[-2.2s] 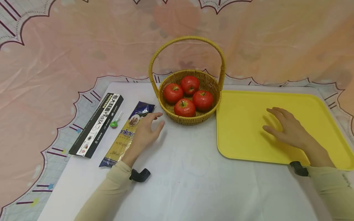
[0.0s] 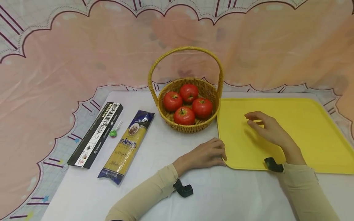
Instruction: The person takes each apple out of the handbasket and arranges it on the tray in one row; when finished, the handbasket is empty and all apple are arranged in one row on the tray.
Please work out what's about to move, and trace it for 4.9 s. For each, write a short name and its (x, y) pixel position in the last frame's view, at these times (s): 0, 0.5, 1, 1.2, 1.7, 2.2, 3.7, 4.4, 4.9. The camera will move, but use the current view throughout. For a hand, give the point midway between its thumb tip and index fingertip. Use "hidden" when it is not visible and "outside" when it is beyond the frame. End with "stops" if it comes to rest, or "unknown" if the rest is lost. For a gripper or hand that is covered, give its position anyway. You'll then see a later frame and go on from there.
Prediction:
red apple: (202, 109) (202, 109) (202, 109) (202, 109) (202, 109) (202, 109) (202, 108) (206, 107) (211, 105)
left hand: (221, 163) (226, 163) (229, 165) (229, 164) (228, 166) stops
right hand: (242, 120) (237, 120) (229, 115) (225, 113) (213, 107) (198, 105) (194, 109) (200, 108) (206, 106)

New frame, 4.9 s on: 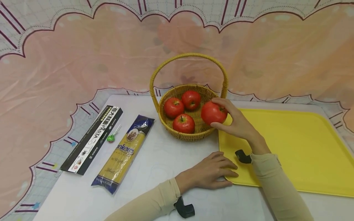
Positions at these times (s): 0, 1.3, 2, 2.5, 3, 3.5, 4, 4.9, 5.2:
red apple: (214, 114) (227, 111) (234, 109) (236, 110) (237, 113) (235, 116) stops
right hand: (208, 114) (220, 110) (227, 108) (228, 108) (228, 110) (226, 113) (227, 113) (225, 110) (221, 111)

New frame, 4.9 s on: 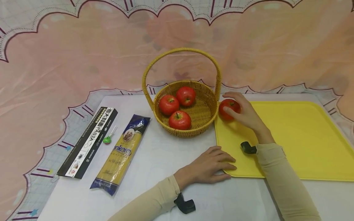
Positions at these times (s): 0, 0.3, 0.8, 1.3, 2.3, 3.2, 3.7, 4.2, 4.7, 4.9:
right hand: (220, 104) (216, 105) (210, 106) (201, 111) (180, 120) (174, 121) (174, 122) (174, 120) stops

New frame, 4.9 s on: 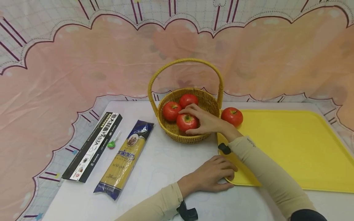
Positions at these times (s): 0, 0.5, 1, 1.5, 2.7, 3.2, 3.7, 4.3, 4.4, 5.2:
red apple: (188, 123) (192, 121) (197, 120) (204, 119) (223, 113) (230, 111) (237, 108) (246, 109) (246, 109) (254, 111)
right hand: (179, 123) (183, 121) (190, 121) (196, 119) (215, 112) (221, 109) (228, 106) (237, 105) (237, 105) (245, 107)

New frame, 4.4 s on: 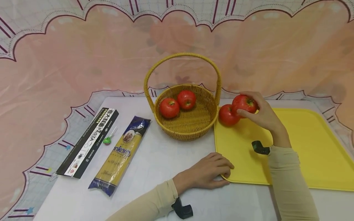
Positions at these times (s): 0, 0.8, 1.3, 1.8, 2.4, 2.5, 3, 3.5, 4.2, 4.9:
red apple: (244, 106) (253, 108) (253, 111) (252, 114) stops
right hand: (236, 102) (243, 104) (243, 107) (242, 109) (241, 110) (241, 109) (240, 106) (234, 105) (219, 108) (203, 112)

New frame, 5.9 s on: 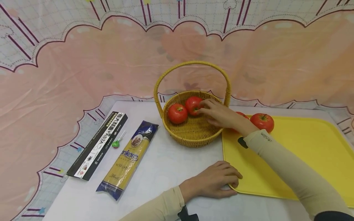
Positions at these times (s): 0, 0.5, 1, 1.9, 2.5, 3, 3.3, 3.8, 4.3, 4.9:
red apple: (195, 106) (195, 106) (194, 106) (196, 107) (196, 108) (199, 109) (203, 110) (210, 112) (219, 114) (231, 117)
right hand: (197, 116) (192, 116) (191, 115) (187, 112) (187, 113) (189, 111) (193, 112) (199, 114) (208, 116) (220, 116)

